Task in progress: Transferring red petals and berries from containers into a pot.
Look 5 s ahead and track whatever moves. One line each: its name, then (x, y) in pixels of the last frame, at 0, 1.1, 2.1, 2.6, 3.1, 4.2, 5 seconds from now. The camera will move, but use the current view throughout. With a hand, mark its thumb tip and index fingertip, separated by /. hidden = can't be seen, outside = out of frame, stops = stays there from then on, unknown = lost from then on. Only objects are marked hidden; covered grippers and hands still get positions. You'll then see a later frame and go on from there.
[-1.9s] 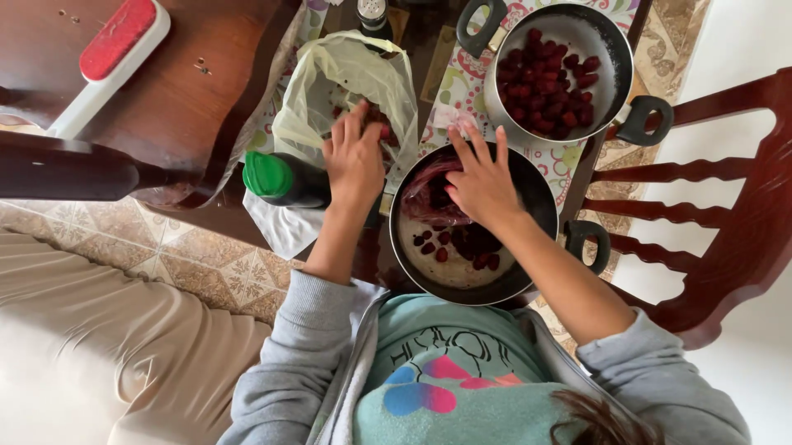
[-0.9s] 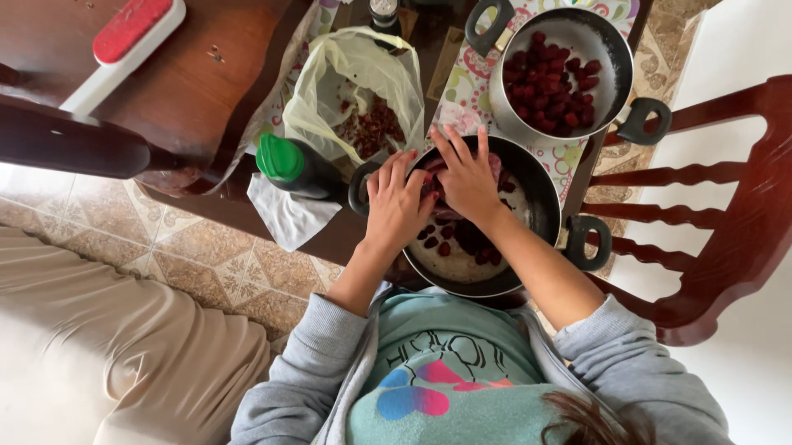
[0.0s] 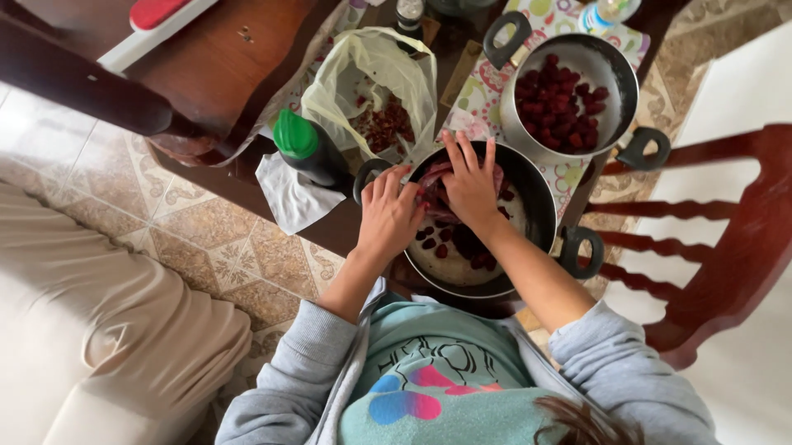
pink plastic bag of berries: (434, 194) (485, 167) stops
dark red berry: hidden (486, 191) (488, 197) (518, 202) (502, 202) (535, 211) hidden
left hand: (422, 208)/(417, 188) (467, 198)/(470, 185) (469, 195)/(468, 186) (478, 200)/(477, 185) (486, 202)/(483, 187) (478, 196)/(481, 179) (388, 96)/(390, 84)
right hand: (446, 182)/(452, 183) (489, 206)/(490, 181) (487, 210)/(495, 187) (520, 216)/(511, 189) (499, 213)/(506, 187) (537, 227)/(535, 193) (548, 145)/(568, 111)

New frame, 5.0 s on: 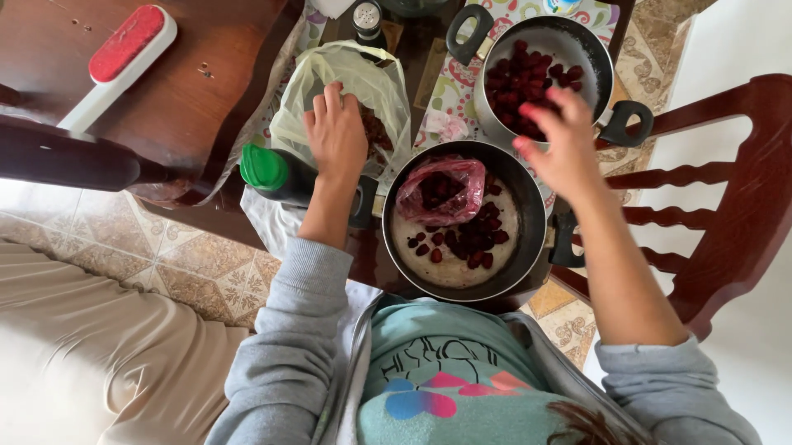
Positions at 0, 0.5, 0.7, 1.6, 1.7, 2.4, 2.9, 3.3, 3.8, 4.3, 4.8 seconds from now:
pink plastic bag of berries: (441, 190) (423, 199) (420, 200) (430, 198) (428, 199) (409, 201) (443, 198) (455, 187) stops
small red berry: hidden hidden hidden hidden hidden hidden (443, 192) (449, 192) (452, 195) (457, 194) (458, 200)
left hand: (350, 116)/(350, 105) (352, 127)/(349, 120) (349, 125)/(348, 111) (400, 186)/(390, 172) (395, 187)/(386, 172) (392, 194)/(382, 177) (430, 200)/(430, 184) (439, 195)/(432, 178) (436, 194)/(436, 186) (445, 197)/(439, 186) (447, 204)/(444, 195)
right hand: (516, 142)/(531, 105) (443, 190)/(454, 195) (437, 191)/(451, 195) (442, 186)/(435, 177) (438, 190)/(436, 184) (422, 193)/(424, 178) (449, 204)/(445, 184) (453, 206)/(459, 187) (454, 205)/(466, 188) (456, 208)/(462, 187) (461, 207)/(472, 196)

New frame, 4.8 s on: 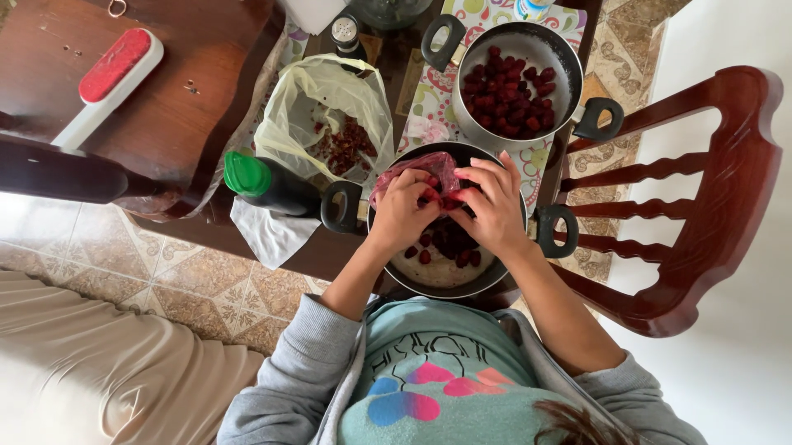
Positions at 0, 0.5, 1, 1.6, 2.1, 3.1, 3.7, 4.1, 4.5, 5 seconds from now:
small red berry: (448, 203) (450, 202) (460, 204) (466, 194) (460, 197) (460, 202) (492, 185) (545, 94) hidden hidden
left hand: (437, 208)/(434, 199) (434, 210)/(438, 202) (382, 150)/(381, 139) (423, 174)/(417, 157) (446, 202)/(440, 184) (432, 198)/(429, 186) (356, 125)/(350, 118) (355, 138)/(344, 124) (410, 193)/(406, 172) (410, 215)/(412, 204)
right hand: (451, 210)/(460, 198) (452, 217)/(449, 196) (455, 219)/(455, 197) (460, 207)/(468, 184) (464, 200)/(465, 186) (454, 219)/(457, 193) (482, 196)/(491, 176) (535, 105)/(550, 90) (475, 175)/(479, 161) (458, 214)/(467, 206)

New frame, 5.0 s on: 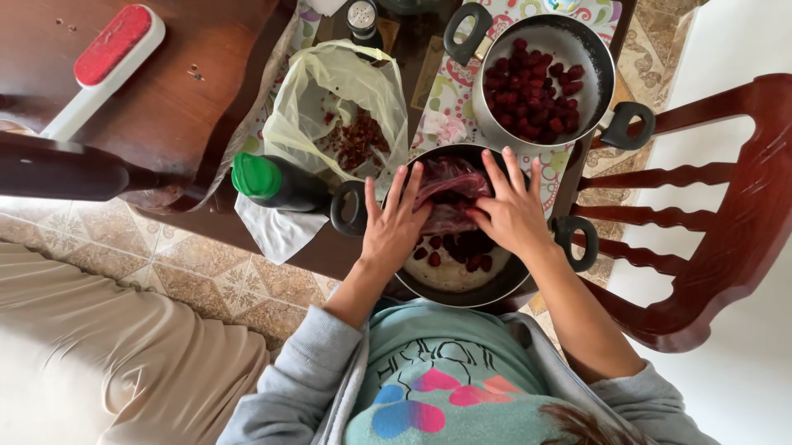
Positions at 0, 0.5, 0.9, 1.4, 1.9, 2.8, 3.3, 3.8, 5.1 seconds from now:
red berry: hidden hidden hidden (449, 208) (455, 207) (457, 211) (461, 212) (474, 212) hidden
left hand: (422, 216)/(424, 206) (429, 231)/(420, 235) (431, 246)/(436, 215) (445, 221)/(438, 206) (446, 216)/(447, 198) (450, 215)/(448, 202) (455, 219)/(451, 202) (440, 207)/(447, 202) (403, 171)/(389, 152)
right hand: (471, 217)/(480, 209) (453, 193)/(454, 190) (453, 199)/(457, 194) (461, 218)/(461, 200) (468, 218)/(466, 199) (469, 224)/(477, 208) (473, 222)/(478, 207) (472, 225)/(480, 210) (473, 207)/(462, 198)

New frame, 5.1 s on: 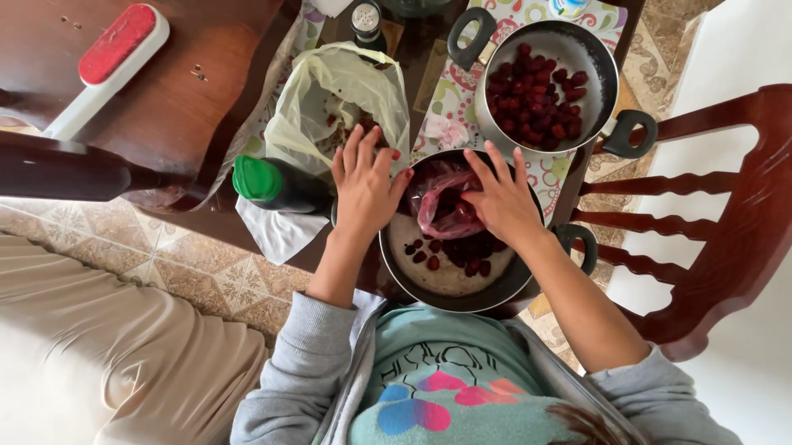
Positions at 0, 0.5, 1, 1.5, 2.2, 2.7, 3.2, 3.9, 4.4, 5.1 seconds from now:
pink plastic bag of berries: (448, 204) (444, 207) (462, 211) (462, 211) (462, 211) (462, 211) (462, 211) (449, 215) (432, 199) (439, 207)
plump dark red berry: hidden hidden (457, 251) (456, 264) (474, 253) (478, 255) (487, 256) (443, 302) stops
left hand: (406, 174)/(392, 155) (423, 201)/(419, 177) (457, 226)/(452, 209) (450, 219)/(451, 205) (451, 217)/(452, 209) (459, 219)/(457, 206) (434, 205)/(425, 199) (412, 184)/(398, 165) (399, 197)/(392, 188) (424, 203)/(425, 190)
right hand: (475, 210)/(464, 201) (472, 208)/(472, 199) (464, 229)/(473, 210) (466, 227)/(476, 211) (466, 224)/(482, 211) (470, 222)/(481, 213) (465, 233)/(479, 210) (469, 255)/(474, 243) (456, 199)/(459, 189) (440, 207)/(450, 196)

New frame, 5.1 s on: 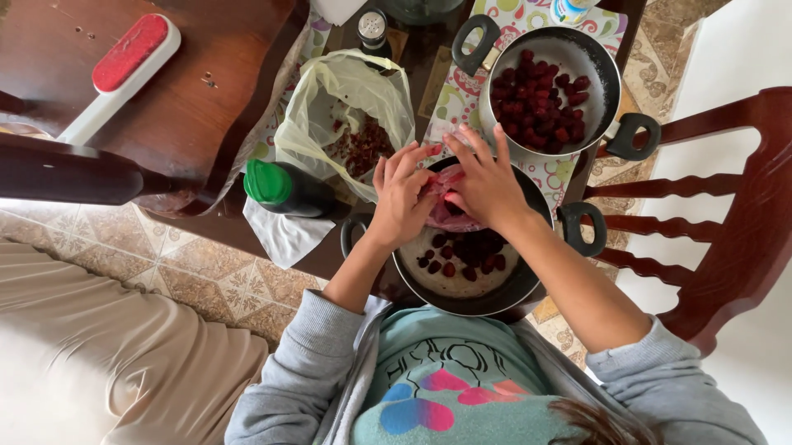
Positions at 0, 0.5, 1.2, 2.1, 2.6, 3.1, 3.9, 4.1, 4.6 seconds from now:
pink plastic bag of berries: (448, 200) (442, 203) (436, 180) stops
red berry: hidden hidden (486, 193) (488, 201) (485, 203) (478, 207) (484, 211) (499, 209) (505, 210)
left hand: (433, 197)/(434, 184) (430, 196)/(428, 183) (477, 204)/(478, 183) (471, 203)/(475, 187) (465, 210)/(467, 196) (471, 216)/(470, 195) (471, 209)/(473, 191) (466, 205)/(469, 186) (487, 215)/(485, 195)
right hand: (448, 202)/(459, 190) (449, 202)/(446, 183) (495, 210)/(487, 181) (489, 216)/(493, 189) (491, 215)/(496, 192) (486, 221)/(492, 204) (487, 220)/(495, 206) (493, 216)/(505, 203) (501, 223)/(505, 197)

